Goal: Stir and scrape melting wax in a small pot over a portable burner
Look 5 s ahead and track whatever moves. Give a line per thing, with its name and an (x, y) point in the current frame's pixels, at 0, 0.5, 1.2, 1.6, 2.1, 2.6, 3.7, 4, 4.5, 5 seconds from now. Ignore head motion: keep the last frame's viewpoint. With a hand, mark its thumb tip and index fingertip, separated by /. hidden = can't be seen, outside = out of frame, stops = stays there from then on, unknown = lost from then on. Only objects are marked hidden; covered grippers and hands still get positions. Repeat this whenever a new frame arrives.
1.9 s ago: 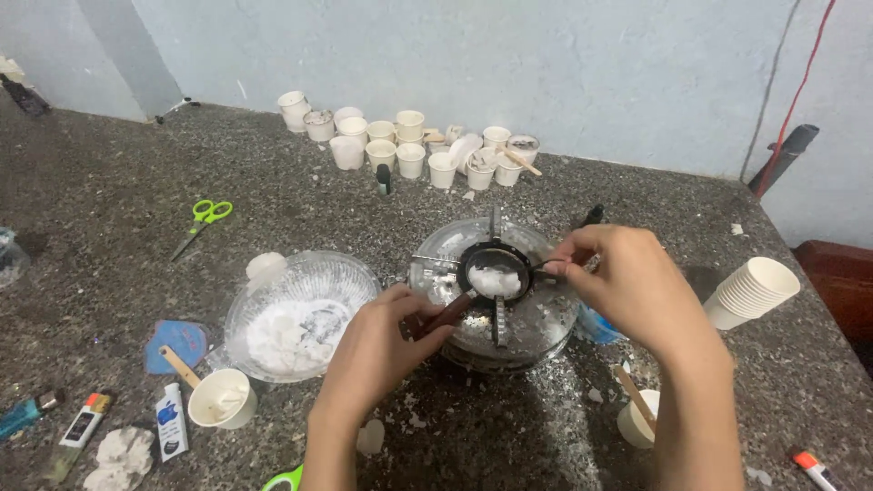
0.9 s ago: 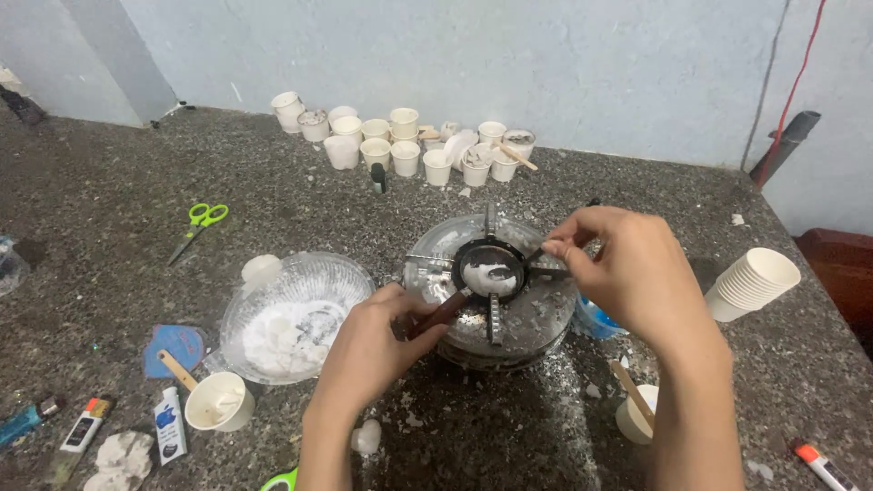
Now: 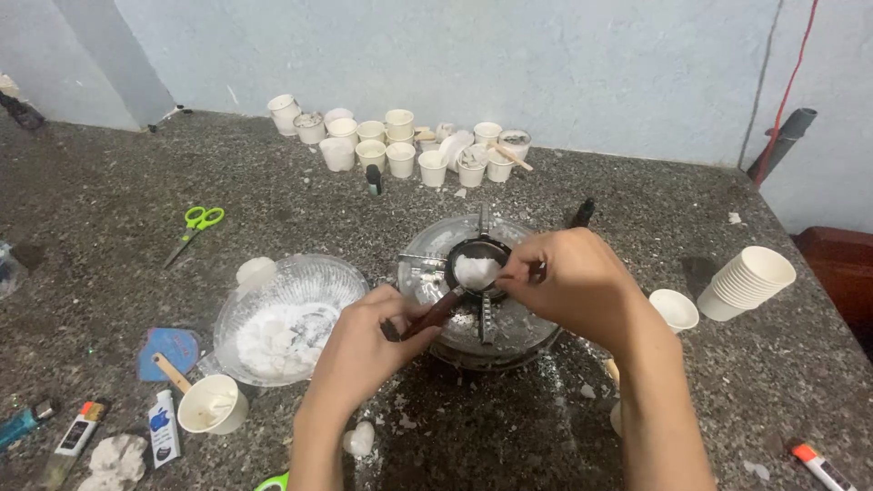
small metal spoon: (496, 284) (495, 280) (498, 278) (497, 276) (494, 267) (504, 264) (512, 263) (502, 288) (491, 280) (520, 266)
right hand: (505, 280)/(511, 296) (513, 276)/(508, 289) (528, 274)/(520, 270) (530, 273)/(524, 272) (521, 270)/(520, 274) (525, 270)/(524, 281) (532, 265)/(536, 274) (518, 281)/(519, 297) (524, 275)/(529, 287) (540, 272)/(544, 280)

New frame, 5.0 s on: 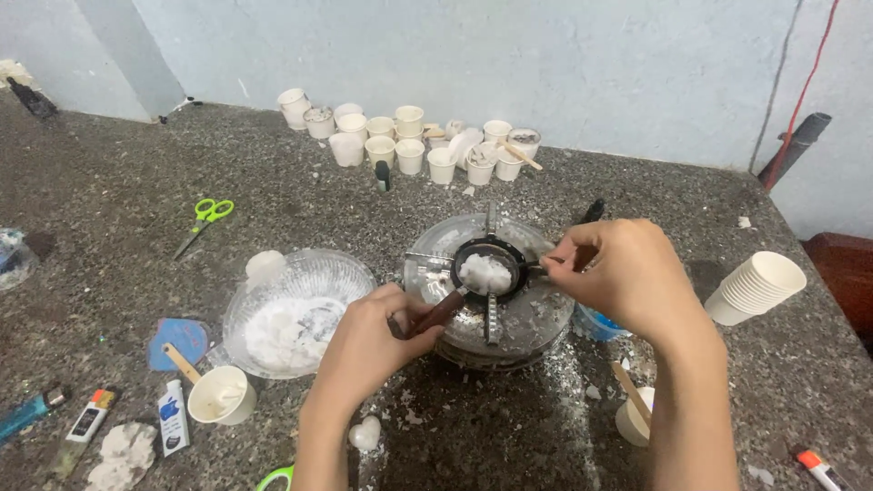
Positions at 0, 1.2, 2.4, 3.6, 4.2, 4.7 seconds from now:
small metal spoon: (529, 266) (510, 290) (518, 274) (507, 281) (513, 267) (531, 260)
right hand: (549, 272)/(553, 281) (548, 297)/(579, 290) (543, 283)/(542, 302) (527, 276)/(512, 281) (539, 269)/(531, 262) (550, 270)/(546, 287)

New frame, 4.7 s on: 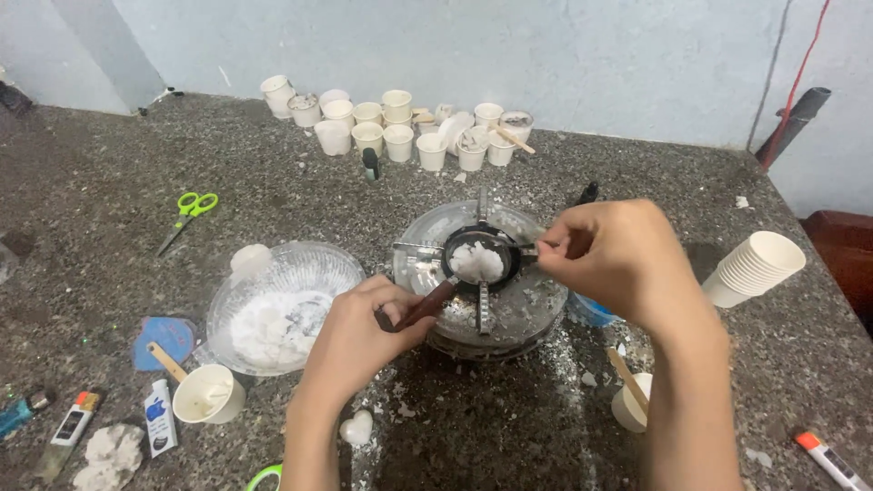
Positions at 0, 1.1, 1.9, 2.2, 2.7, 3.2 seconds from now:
small metal spoon: (521, 247) (520, 252) (515, 252) (509, 267) (487, 282) (506, 252)
right hand: (542, 256)/(538, 274) (546, 270)/(584, 275) (538, 252)/(540, 269) (532, 263)/(542, 280) (503, 283)/(495, 289) (524, 261)/(522, 267)

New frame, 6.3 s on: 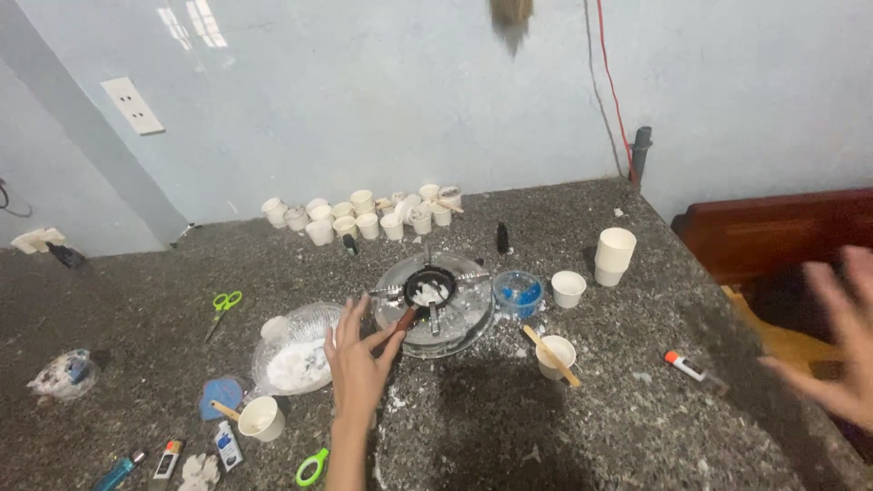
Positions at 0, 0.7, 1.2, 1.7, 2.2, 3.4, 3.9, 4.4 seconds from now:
left hand: (405, 336)/(396, 325) (404, 340)/(395, 331) (412, 313)/(394, 336) (408, 324)/(395, 327) (392, 320)/(395, 320) (407, 344)/(398, 343) (399, 344)/(393, 332) (401, 337)/(396, 334)
right hand: (772, 364)/(815, 267) (569, 360)/(562, 292) (461, 281)/(455, 239) (460, 319)/(478, 307) (454, 325)/(470, 314) (453, 285)/(466, 283) (450, 274)/(460, 275) (443, 265)/(452, 274)

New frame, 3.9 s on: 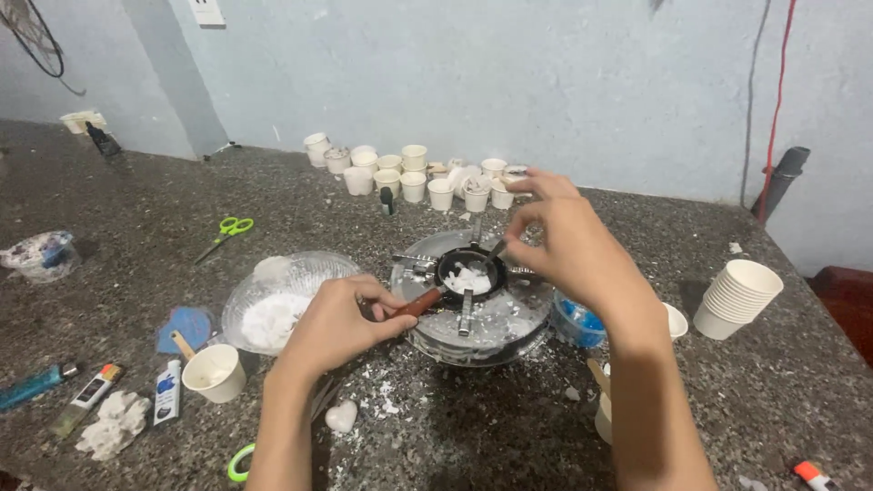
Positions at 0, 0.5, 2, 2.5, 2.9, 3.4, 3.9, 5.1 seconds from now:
small metal spoon: (495, 251) (495, 246) (483, 243) (494, 240) (505, 247) (492, 250) (487, 269) (477, 267)
right hand: (505, 250)/(519, 257) (500, 235)/(508, 252) (499, 245)/(503, 245) (514, 241)/(517, 245) (516, 236)/(526, 248) (505, 245)/(513, 248) (497, 255)/(507, 260) (496, 253)/(500, 256)

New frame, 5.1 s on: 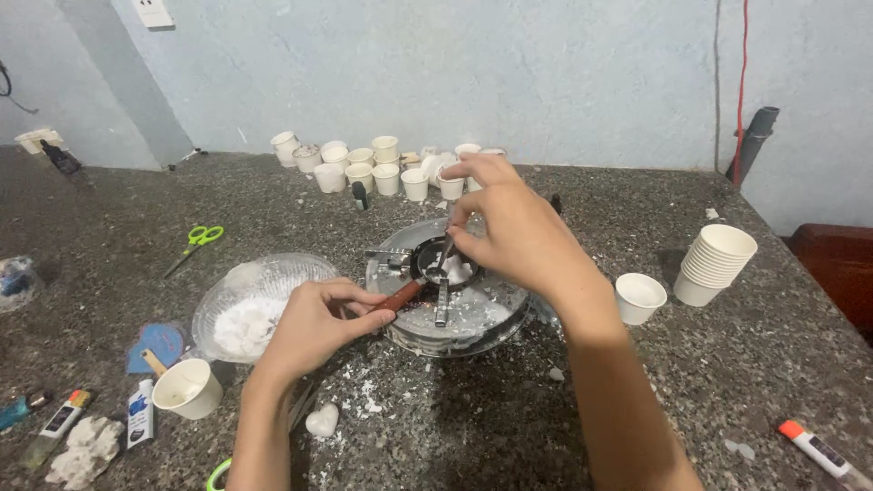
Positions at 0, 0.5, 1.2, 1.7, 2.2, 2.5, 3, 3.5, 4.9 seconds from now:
small metal spoon: (443, 255) (443, 259) (444, 245) (453, 230) (465, 232) (460, 245) (450, 241) (455, 247) (455, 239)
right hand: (462, 239)/(467, 242) (450, 244)/(457, 245) (466, 229)/(463, 234) (471, 223)/(471, 225) (482, 220)/(486, 223) (473, 230)/(477, 231) (471, 225)/(471, 227) (473, 225)/(476, 226) (474, 236)/(474, 237)

